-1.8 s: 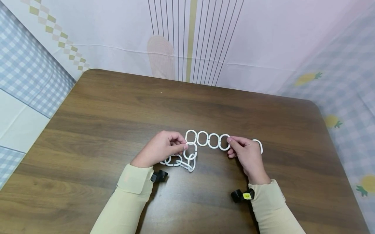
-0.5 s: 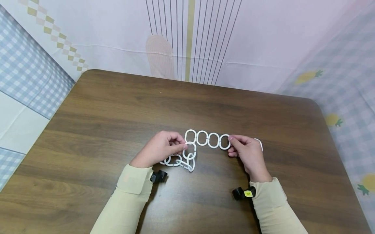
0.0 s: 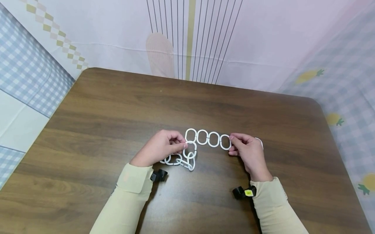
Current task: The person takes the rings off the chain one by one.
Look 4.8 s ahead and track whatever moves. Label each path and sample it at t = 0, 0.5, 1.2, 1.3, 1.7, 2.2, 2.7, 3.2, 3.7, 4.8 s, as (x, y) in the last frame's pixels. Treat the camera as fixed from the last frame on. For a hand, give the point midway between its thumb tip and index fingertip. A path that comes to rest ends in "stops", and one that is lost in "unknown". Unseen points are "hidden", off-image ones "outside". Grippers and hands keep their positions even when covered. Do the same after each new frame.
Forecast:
right hand: (230, 136) (229, 137) (229, 137) (228, 137) (221, 141) (207, 151) (197, 160) (197, 161) (198, 160) (200, 157)

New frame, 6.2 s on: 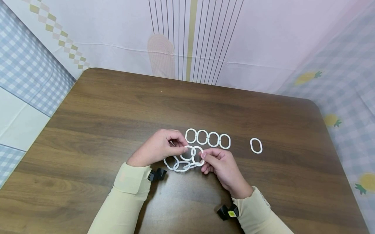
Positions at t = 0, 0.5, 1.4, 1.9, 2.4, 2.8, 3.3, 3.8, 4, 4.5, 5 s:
white plastic ring: (187, 153) (187, 154) (187, 154) (187, 154) (187, 154) (185, 151) (180, 145) (177, 143) stops
white plastic ring: (198, 156) (198, 156) (199, 156) (198, 156) (199, 157) (199, 156) (197, 160) (195, 162) stops

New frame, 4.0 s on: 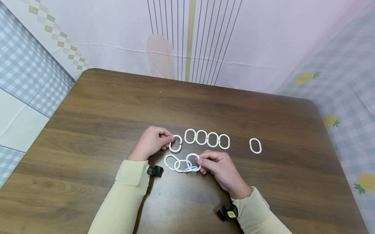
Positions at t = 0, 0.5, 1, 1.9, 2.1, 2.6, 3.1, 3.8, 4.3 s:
white plastic ring: (176, 143) (176, 141) (176, 140) (178, 136) (179, 135) (180, 133) stops
left hand: (175, 140) (175, 139) (175, 138) (176, 134) (177, 133) stops

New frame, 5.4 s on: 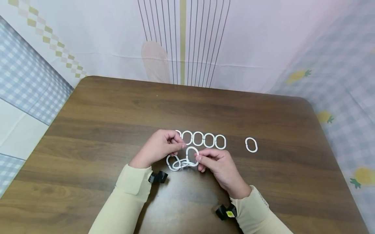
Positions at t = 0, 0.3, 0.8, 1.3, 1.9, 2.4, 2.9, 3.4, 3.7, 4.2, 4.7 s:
white plastic ring chain: (182, 163) (183, 163) (189, 161) (191, 160) (189, 158) (188, 157) stops
white plastic ring: (193, 156) (195, 154) (200, 149) (202, 151) (201, 152) (201, 152) (202, 152) (202, 151) (202, 151) (204, 149) (210, 143)
left hand: (185, 146) (189, 147) (194, 155) (192, 155) (190, 152) (189, 151) (188, 151) stops
right hand: (197, 157) (200, 155) (206, 150) (208, 150) (206, 151) (207, 151) (207, 151) (208, 148) (208, 149) (210, 147) (217, 141)

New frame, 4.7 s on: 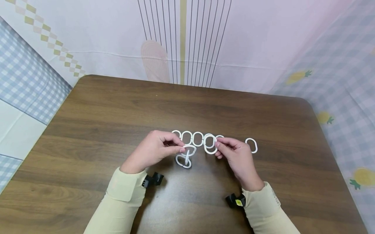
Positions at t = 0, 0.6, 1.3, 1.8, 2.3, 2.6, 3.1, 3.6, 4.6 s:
white plastic ring: (210, 144) (220, 141) (229, 140) (232, 141) stops
right hand: (217, 142) (225, 140) (234, 139) (238, 140) (237, 141) (237, 142) (241, 139) (249, 134) (248, 135)

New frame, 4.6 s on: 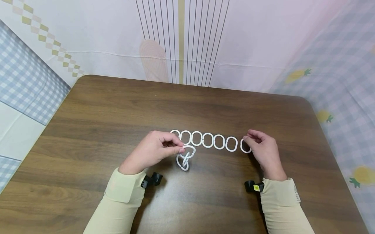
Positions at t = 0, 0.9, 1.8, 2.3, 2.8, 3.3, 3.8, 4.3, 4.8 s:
right hand: (248, 134) (243, 134) (237, 135) (228, 138) (218, 144) (204, 153) (195, 160) (192, 163) (193, 164)

